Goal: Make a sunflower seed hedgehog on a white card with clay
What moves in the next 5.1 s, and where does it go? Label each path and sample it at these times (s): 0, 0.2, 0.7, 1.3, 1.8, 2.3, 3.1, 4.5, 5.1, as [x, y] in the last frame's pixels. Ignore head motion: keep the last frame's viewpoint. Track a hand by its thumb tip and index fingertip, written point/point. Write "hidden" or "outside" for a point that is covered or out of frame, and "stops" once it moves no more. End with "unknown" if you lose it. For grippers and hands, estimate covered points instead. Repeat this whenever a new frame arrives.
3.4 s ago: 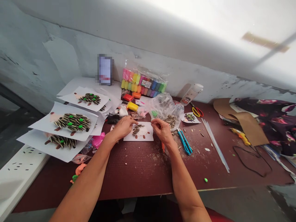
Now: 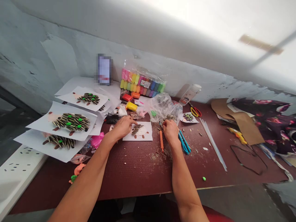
striped sunflower seed: hidden hidden [158, 123] [145, 126] [143, 126] [142, 126] [141, 126] hidden hidden
right hand: [164, 124]/[162, 124] [164, 124]/[162, 125] [160, 124]/[158, 125] [148, 127]/[145, 128] [145, 126]/[143, 128] [144, 126]/[142, 128] [144, 126]/[142, 128] [160, 128]/[157, 127] [151, 123]/[151, 122]

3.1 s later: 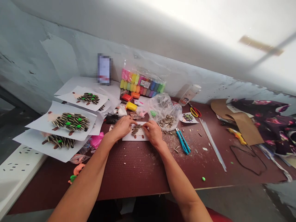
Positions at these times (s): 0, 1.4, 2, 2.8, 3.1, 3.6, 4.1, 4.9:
striped sunflower seed: hidden hidden [150, 122] [143, 126] [143, 126] [146, 123] [142, 125] [141, 127]
right hand: [143, 126]/[142, 128] [160, 129]/[157, 127] [151, 123]/[151, 122] [148, 125]/[147, 121] [147, 125]/[147, 122] [146, 124]/[146, 125] [145, 126]/[142, 125] [143, 128]/[141, 129]

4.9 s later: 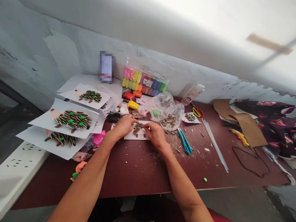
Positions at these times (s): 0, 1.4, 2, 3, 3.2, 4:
right hand: [145, 127]/[142, 128] [151, 125]/[150, 126] [163, 124]/[162, 121] [164, 122]/[161, 121] [160, 124]/[157, 123] [160, 128]/[159, 129]

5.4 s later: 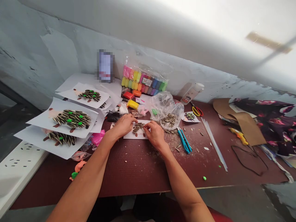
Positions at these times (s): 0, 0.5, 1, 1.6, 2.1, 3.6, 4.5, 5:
right hand: [145, 128]/[143, 129] [144, 127]/[143, 129] [143, 127]/[142, 129] [161, 125]/[159, 126] [158, 124]/[157, 125] [144, 129]/[142, 130] stops

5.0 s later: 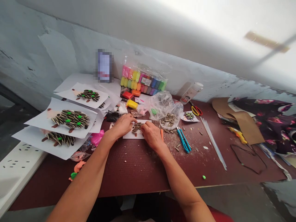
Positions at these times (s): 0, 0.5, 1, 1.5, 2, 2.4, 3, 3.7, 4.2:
right hand: [142, 128]/[141, 130] [159, 125]/[160, 124] [162, 124]/[160, 124] [147, 126]/[144, 127] [143, 130]/[142, 132] [143, 130]/[142, 132] [141, 130]/[141, 130] [162, 122]/[160, 121] [162, 123]/[158, 121]

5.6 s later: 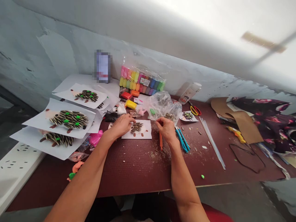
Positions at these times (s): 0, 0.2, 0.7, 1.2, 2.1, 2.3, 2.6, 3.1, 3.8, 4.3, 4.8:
striped sunflower seed: [154, 121] [153, 121] [151, 120] [146, 123] [144, 125] [143, 125] [143, 125] hidden hidden hidden hidden
right hand: [157, 123]/[155, 123] [156, 127]/[154, 126] [153, 122]/[149, 122] [148, 124]/[145, 124] [146, 125]/[144, 125] [147, 125]/[143, 125] [146, 125]/[143, 126] [145, 125]/[143, 126] [162, 121]/[161, 123] [162, 122]/[161, 122] [157, 123]/[155, 124]

